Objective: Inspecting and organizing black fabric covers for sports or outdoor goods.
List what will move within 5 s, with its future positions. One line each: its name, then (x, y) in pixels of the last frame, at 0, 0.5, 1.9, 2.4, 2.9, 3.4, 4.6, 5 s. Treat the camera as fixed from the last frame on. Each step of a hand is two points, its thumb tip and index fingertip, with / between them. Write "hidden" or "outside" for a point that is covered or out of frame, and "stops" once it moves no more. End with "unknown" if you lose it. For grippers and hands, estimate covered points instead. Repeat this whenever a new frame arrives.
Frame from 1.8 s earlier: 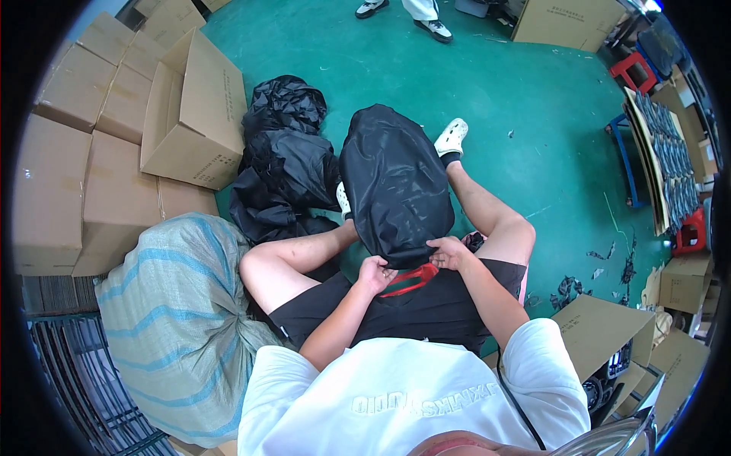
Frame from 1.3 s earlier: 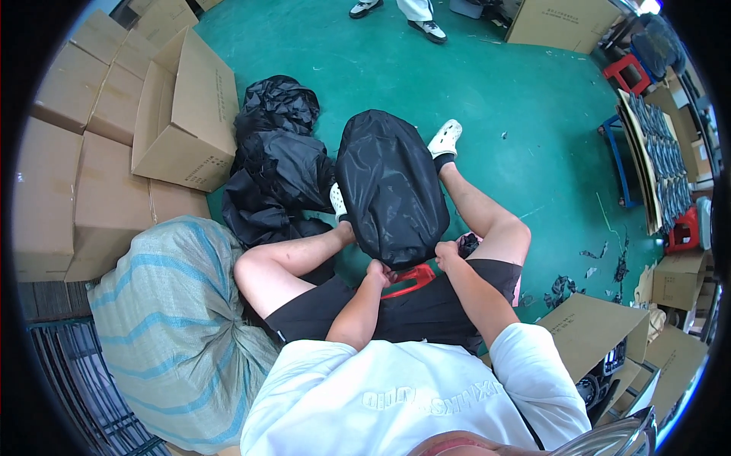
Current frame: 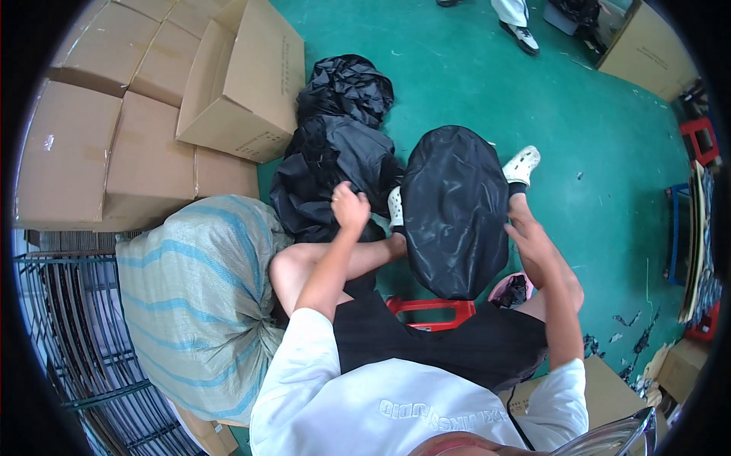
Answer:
black fabric cover: hidden (308, 202) (496, 303) (480, 278) (435, 255) (438, 256) (457, 203) (453, 211)
left hand: (361, 196)/(346, 186) (305, 199)/(301, 202) (439, 362)/(446, 336) (417, 210)/(442, 222) (371, 182)/(400, 183) (362, 208)/(404, 201) (385, 139)/(394, 131) (409, 146)/(410, 152)
right hand: (511, 227)/(515, 213) (564, 257)/(571, 253) (520, 256)/(503, 252) (512, 280)/(480, 267) (552, 278)/(491, 257) (487, 283)/(475, 254) (525, 182)/(522, 168) (511, 174)/(509, 177)

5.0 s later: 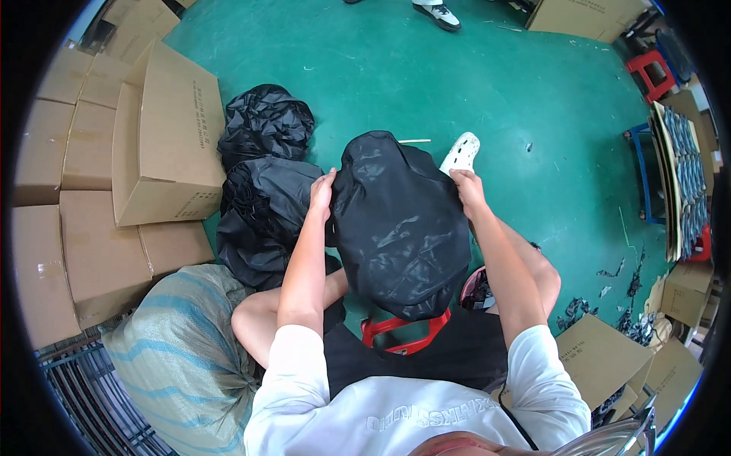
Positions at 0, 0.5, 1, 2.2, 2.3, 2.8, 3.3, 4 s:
black fabric cover: (400, 226) (406, 254) (431, 319) (400, 247) (406, 249) (427, 301) (414, 245) (386, 290)
left hand: (337, 170)/(341, 174) (354, 270)/(355, 265) (348, 282)/(353, 266) (370, 283)/(375, 278) (363, 280)/(369, 277) (399, 210)/(382, 173) (404, 165)/(386, 135) (295, 239)/(277, 237)
right hand: (453, 172)/(452, 174) (451, 249)/(449, 245) (451, 275)/(448, 267) (452, 272)/(450, 274) (459, 264)/(466, 260) (406, 286)/(412, 254) (403, 287)/(407, 252) (448, 265)/(450, 248)

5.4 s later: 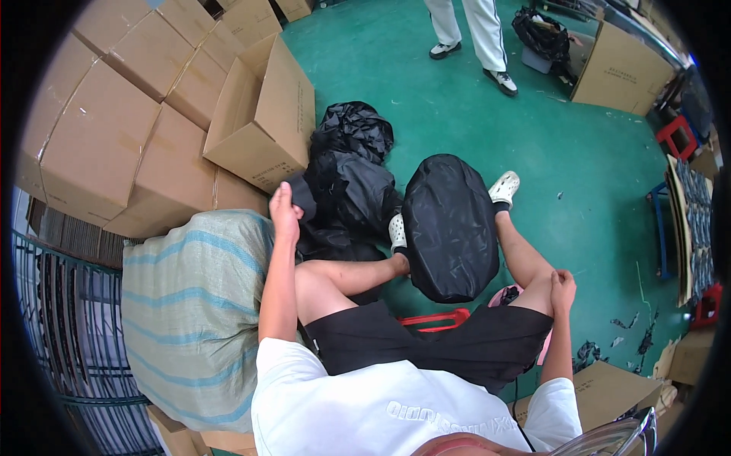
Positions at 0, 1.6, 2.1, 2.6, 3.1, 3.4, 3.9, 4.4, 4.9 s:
black fabric cover: (308, 205) (491, 278) (442, 238) (443, 207) (447, 226) (447, 225) (451, 231) stops
left hand: (285, 181)/(296, 186) (457, 223)/(477, 229) (352, 217)/(368, 179) (382, 180)/(395, 149) (408, 179)/(404, 182) (408, 213)/(404, 210) (409, 256)/(411, 264) (432, 305)/(432, 304) (430, 301)/(431, 301)
right hand: (557, 272)/(559, 273) (525, 277)/(499, 240) (551, 249)/(521, 222) (504, 218)/(495, 203) (494, 195)/(493, 197) (487, 220)/(486, 221) (496, 253)/(494, 259) (482, 291)/(485, 295) (489, 290)/(484, 295)

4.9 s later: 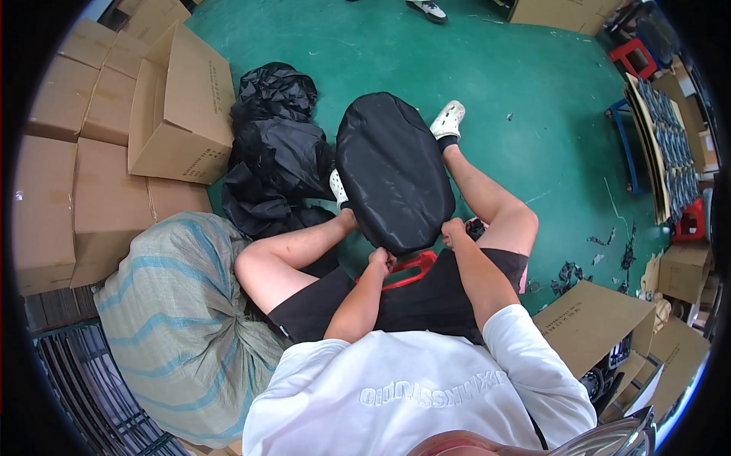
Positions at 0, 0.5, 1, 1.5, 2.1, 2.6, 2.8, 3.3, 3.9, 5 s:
black fabric cover: hidden hidden hidden (270, 207) (250, 198) (250, 206) (250, 206) (247, 200) (250, 205) (257, 203)
left hand: (389, 254)/(390, 253) (387, 158)/(370, 130) (359, 132)/(344, 111) (290, 209)/(273, 219) (256, 198)/(252, 207) (269, 229)/(267, 231) (272, 227)/(265, 234) (272, 218)/(268, 227) (257, 214)/(254, 225) (266, 217)/(261, 224)
right hand: (446, 228)/(443, 234) (405, 194)/(415, 165) (407, 201)/(409, 171) (521, 206)/(530, 198) (519, 201)/(525, 203) (512, 201)/(516, 200) (510, 205)/(514, 203) (511, 202)/(515, 201) (502, 199)/(506, 196) (507, 206)/(511, 204)

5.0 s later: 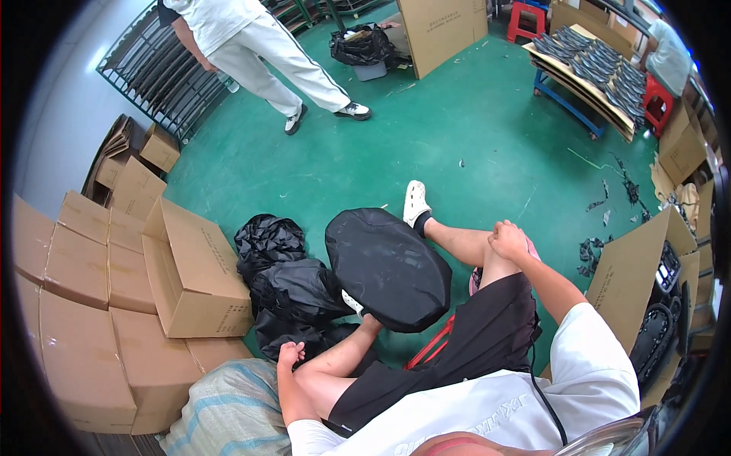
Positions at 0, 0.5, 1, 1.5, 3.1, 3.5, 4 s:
black fabric cover: (290, 333) (286, 334) (281, 336) (276, 330) (285, 339) (275, 330) (354, 286)
left hand: (302, 342)/(300, 350) (305, 341)/(302, 348) (298, 336)/(303, 344) (268, 336)/(273, 343) (292, 345)/(295, 354) (280, 334)/(287, 344) (451, 348)/(437, 356)
right hand: (494, 238)/(497, 234) (496, 235)/(499, 232) (498, 234)/(502, 230) (500, 235)/(504, 231) (490, 230)/(492, 224) (498, 236)/(501, 233) (384, 274)/(373, 273)

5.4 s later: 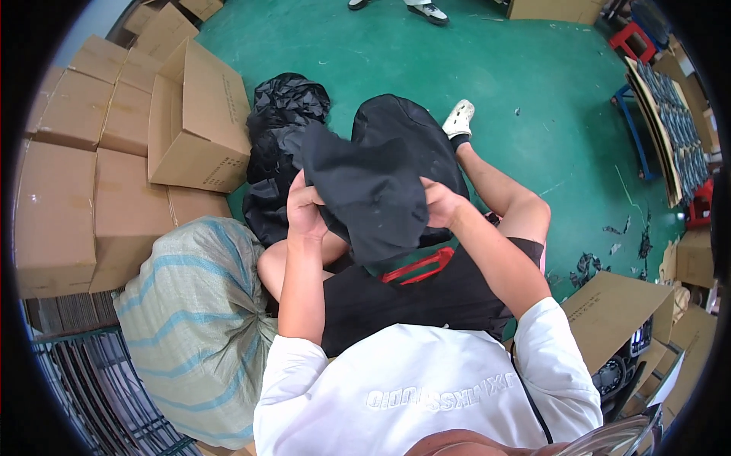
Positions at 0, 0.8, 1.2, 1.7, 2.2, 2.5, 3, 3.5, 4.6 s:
black fabric cover: (368, 192) (380, 145) (392, 169) (382, 161) (383, 154) (394, 161) (407, 172) stops
left hand: (321, 203)/(328, 157) (320, 119)/(335, 115) (351, 134)/(356, 142) (340, 190)/(346, 191) (328, 187)/(341, 177) (364, 197)/(372, 190) (395, 232)/(404, 236) (419, 252)/(421, 253) (369, 204)/(359, 202)
right hand: (413, 204)/(382, 176) (431, 101)/(428, 98) (420, 112)/(425, 115) (419, 117)/(419, 114) (438, 144)/(427, 133) (443, 161)/(435, 156) (466, 200)/(464, 206) (469, 214)/(462, 218) (460, 198)/(471, 189)

